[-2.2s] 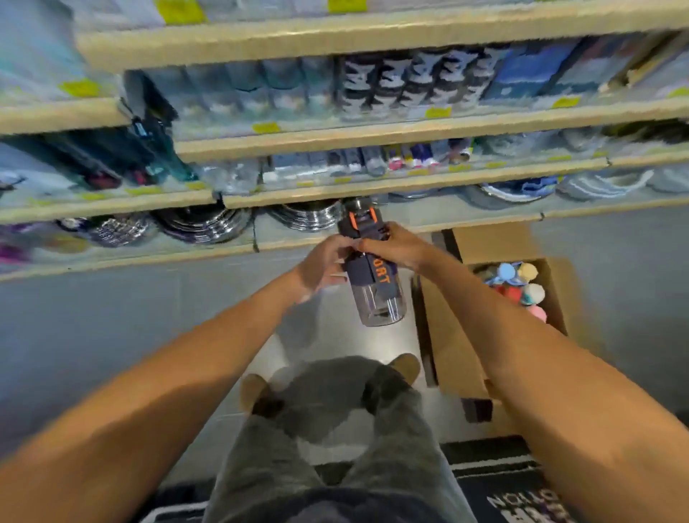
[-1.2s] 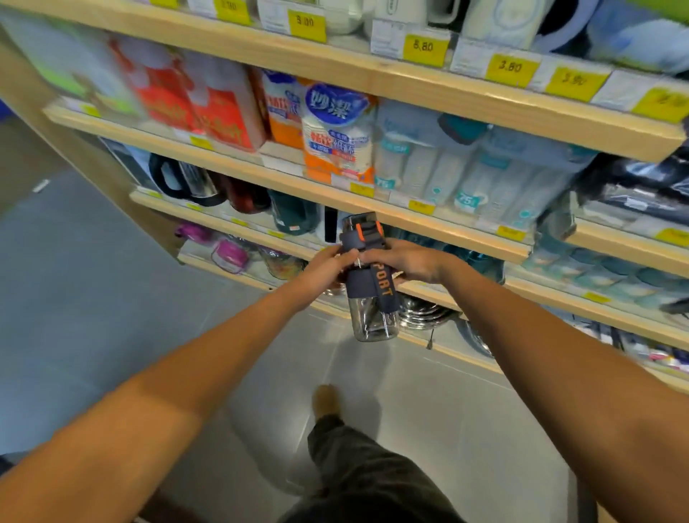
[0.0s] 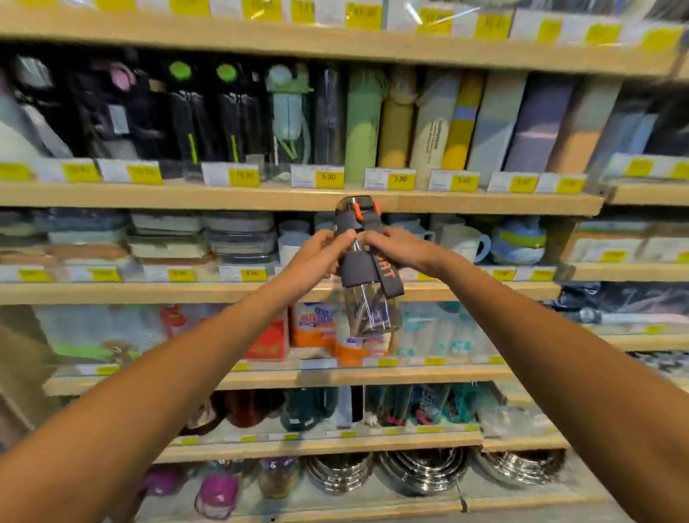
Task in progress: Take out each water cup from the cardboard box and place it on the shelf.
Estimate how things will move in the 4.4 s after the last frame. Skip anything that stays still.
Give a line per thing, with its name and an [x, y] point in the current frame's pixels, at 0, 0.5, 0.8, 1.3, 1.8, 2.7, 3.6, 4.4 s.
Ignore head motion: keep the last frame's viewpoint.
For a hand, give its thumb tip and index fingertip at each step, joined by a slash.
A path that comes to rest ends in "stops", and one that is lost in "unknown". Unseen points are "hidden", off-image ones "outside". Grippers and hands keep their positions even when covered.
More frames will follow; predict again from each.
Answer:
clear sport bottle with dark lid and strap: [366, 267] [331, 62] outside outside outside outside hidden hidden
left hand: [352, 231]/[347, 241] [339, 59]/[318, 29] outside outside outside outside [586, 361]/[593, 362] outside
right hand: [353, 236]/[357, 250] [316, 13]/[326, 35] outside outside outside outside [609, 376]/[602, 382] outside

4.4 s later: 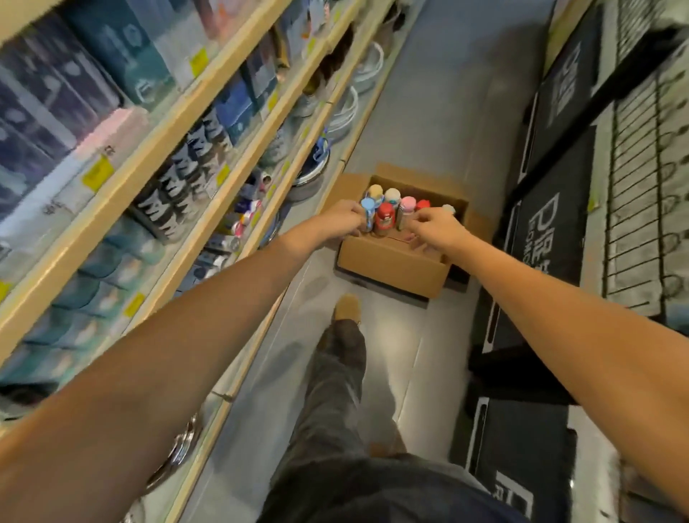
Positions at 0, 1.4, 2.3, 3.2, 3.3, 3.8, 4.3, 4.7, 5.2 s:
cream bottle with red lid and red handle: [384, 219] [391, 218] [401, 188] [216, 352] [164, 414] outside hidden hidden hidden
left hand: [366, 221]/[369, 219] [393, 216]/[389, 202] [407, 157]/[397, 162] [169, 337]/[164, 341] [98, 427]/[94, 439] unknown
right hand: [408, 222]/[404, 230] [386, 225]/[392, 216] [401, 203]/[405, 178] [245, 387]/[210, 351] [201, 461]/[155, 420] outside unknown

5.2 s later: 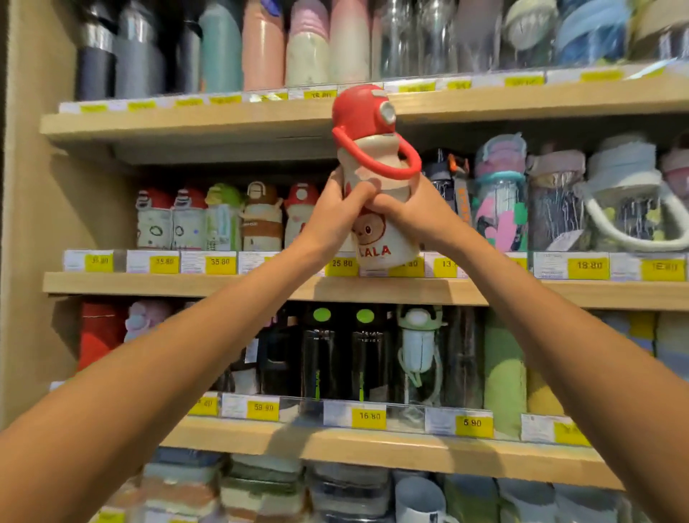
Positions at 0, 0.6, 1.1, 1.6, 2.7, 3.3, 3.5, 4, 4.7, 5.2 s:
cream bottle with red lid and red handle: [377, 181] [363, 181] [373, 201] [373, 204] hidden hidden hidden hidden hidden hidden
left hand: [379, 185]/[366, 172] [377, 216]/[374, 204] [399, 214]/[364, 204] [399, 218]/[373, 209] outside outside unknown
right hand: [361, 199]/[358, 174] [387, 228]/[396, 180] [413, 226]/[461, 178] [417, 228]/[462, 180] outside unknown

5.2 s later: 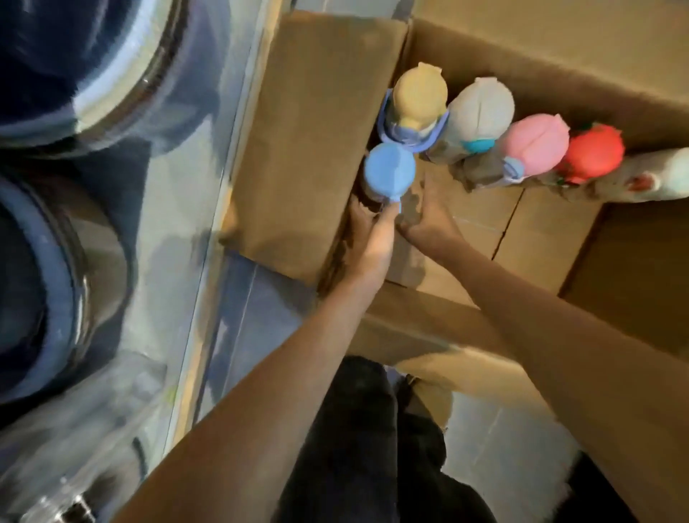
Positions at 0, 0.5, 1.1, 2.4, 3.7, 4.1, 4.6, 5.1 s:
white bottle with blue cup lid: [386, 180] [398, 195] hidden hidden hidden hidden hidden hidden
left hand: [397, 200]/[364, 200] [397, 219]/[387, 205] unknown

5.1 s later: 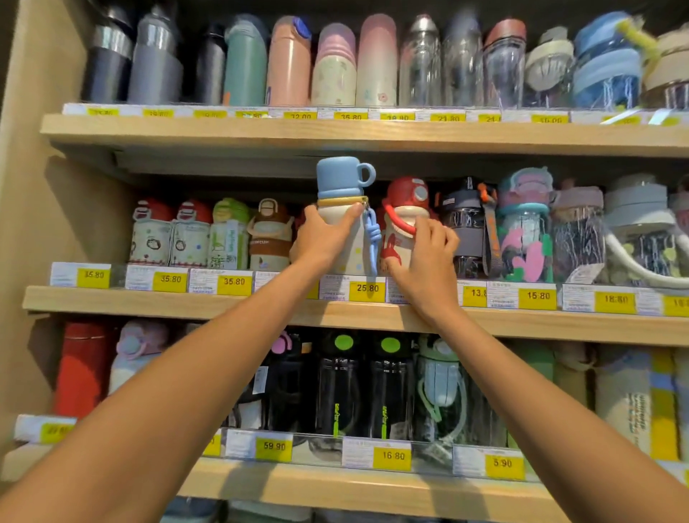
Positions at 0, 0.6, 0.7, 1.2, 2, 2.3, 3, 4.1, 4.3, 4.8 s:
white bottle with blue cup lid: [344, 218] [357, 224] [356, 224] [358, 226] hidden hidden hidden hidden hidden hidden
left hand: [359, 202]/[329, 211] [368, 210]/[330, 230] [365, 212]/[326, 228] [392, 274]/[378, 265] outside unknown
right hand: [393, 255]/[416, 220] [396, 254]/[412, 229] [395, 255]/[412, 228] [445, 291]/[450, 268] outside unknown

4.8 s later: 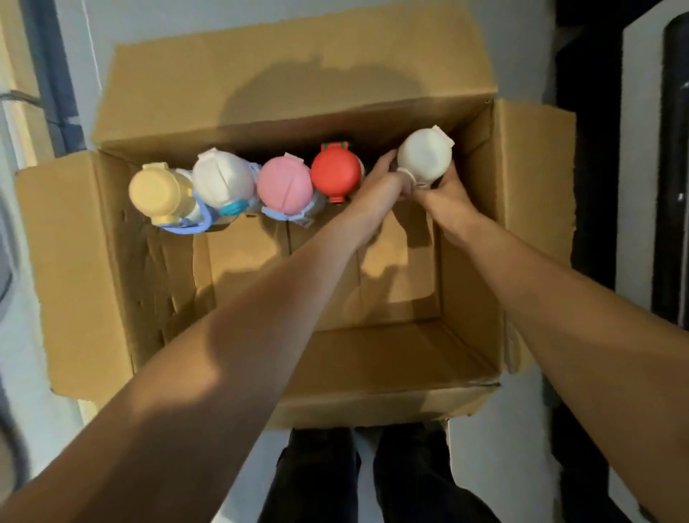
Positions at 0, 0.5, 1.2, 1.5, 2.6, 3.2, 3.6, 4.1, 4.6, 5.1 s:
cream flip-top bottle with red button: [421, 164] [511, 344] hidden hidden hidden hidden hidden hidden hidden hidden
left hand: [411, 194]/[403, 157] [501, 433]/[466, 316] unknown
right hand: [395, 191]/[426, 152] [504, 337]/[485, 263] unknown

